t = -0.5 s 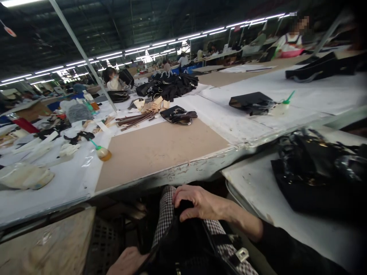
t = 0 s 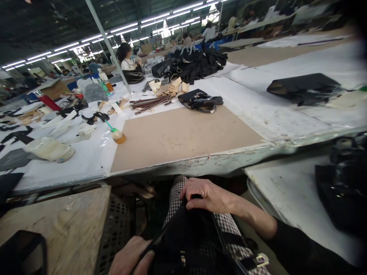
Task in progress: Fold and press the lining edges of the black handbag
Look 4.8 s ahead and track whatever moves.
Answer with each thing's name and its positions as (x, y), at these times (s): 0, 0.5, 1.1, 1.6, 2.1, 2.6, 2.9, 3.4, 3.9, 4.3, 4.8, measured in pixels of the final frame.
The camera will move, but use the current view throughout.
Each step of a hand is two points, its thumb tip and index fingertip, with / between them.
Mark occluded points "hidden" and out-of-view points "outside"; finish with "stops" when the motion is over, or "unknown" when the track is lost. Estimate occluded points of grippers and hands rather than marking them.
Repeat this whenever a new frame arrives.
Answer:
black handbag: (186, 241) (181, 237) (183, 242) (187, 235) (188, 234) (193, 240) (196, 241) (198, 244) (206, 251) outside outside
right hand: (186, 207)/(190, 207) (187, 196)/(189, 199) (188, 197)/(191, 200) (192, 203)/(195, 204) (193, 203)/(197, 205) (196, 207)/(201, 209) (198, 210)/(203, 213) (200, 212)/(204, 203) (231, 261)/(232, 207) outside/(270, 247) outside/(273, 254)

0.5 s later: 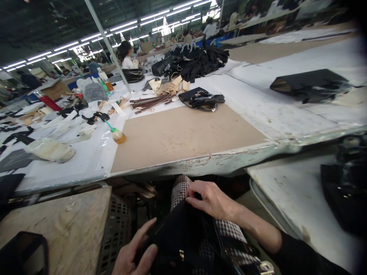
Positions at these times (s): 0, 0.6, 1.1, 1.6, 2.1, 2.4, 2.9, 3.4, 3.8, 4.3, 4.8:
black handbag: (182, 241) (185, 245) (189, 239) (189, 238) (195, 243) (199, 245) (201, 248) (209, 256) outside outside outside
right hand: (188, 198)/(191, 201) (190, 199)/(193, 202) (194, 205)/(197, 206) (195, 205)/(198, 207) (198, 209)/(203, 212) (200, 212)/(205, 216) (202, 215)/(206, 206) (235, 267)/(235, 210) outside/(277, 253) outside/(279, 260) outside

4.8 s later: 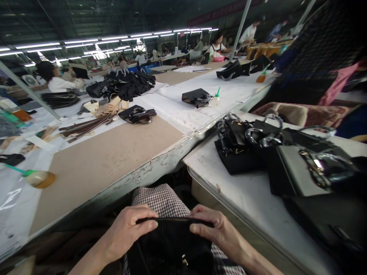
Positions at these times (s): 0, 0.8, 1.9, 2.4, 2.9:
black handbag: (174, 246) (173, 260) (154, 274) outside outside
left hand: (157, 222)/(160, 226) (160, 222)/(159, 234) (143, 225)/(141, 238) (131, 235)/(133, 242) (143, 231)/(131, 242)
right hand: (192, 226)/(192, 234) (169, 231)/(179, 236) (155, 233)/(151, 233) unknown

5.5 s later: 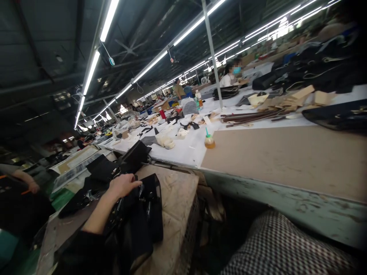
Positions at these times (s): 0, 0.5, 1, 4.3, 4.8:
black handbag: (103, 173) (107, 180) (155, 168) (357, 271) outside
left hand: (139, 181)/(132, 181) (110, 177)/(105, 176) (132, 136)/(141, 142) unknown

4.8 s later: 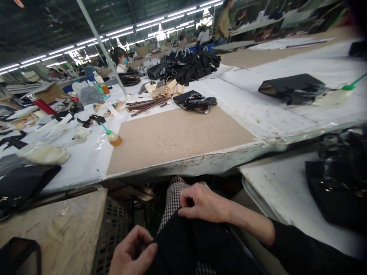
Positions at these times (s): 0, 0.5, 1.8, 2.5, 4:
black handbag: (192, 246) (194, 255) (218, 249) (241, 271) outside
right hand: (181, 213)/(185, 210) (184, 220)/(181, 221) outside/(262, 233) outside/(271, 271) (230, 256)/(253, 268)

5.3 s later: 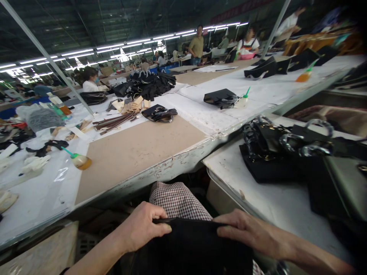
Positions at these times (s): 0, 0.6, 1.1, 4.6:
left hand: (171, 229)/(167, 234) (170, 229)/(169, 234) (174, 221)/(176, 225) unknown
right hand: (218, 232)/(220, 248) (178, 223)/(189, 230) (182, 223)/(184, 226) (211, 221)/(193, 214)

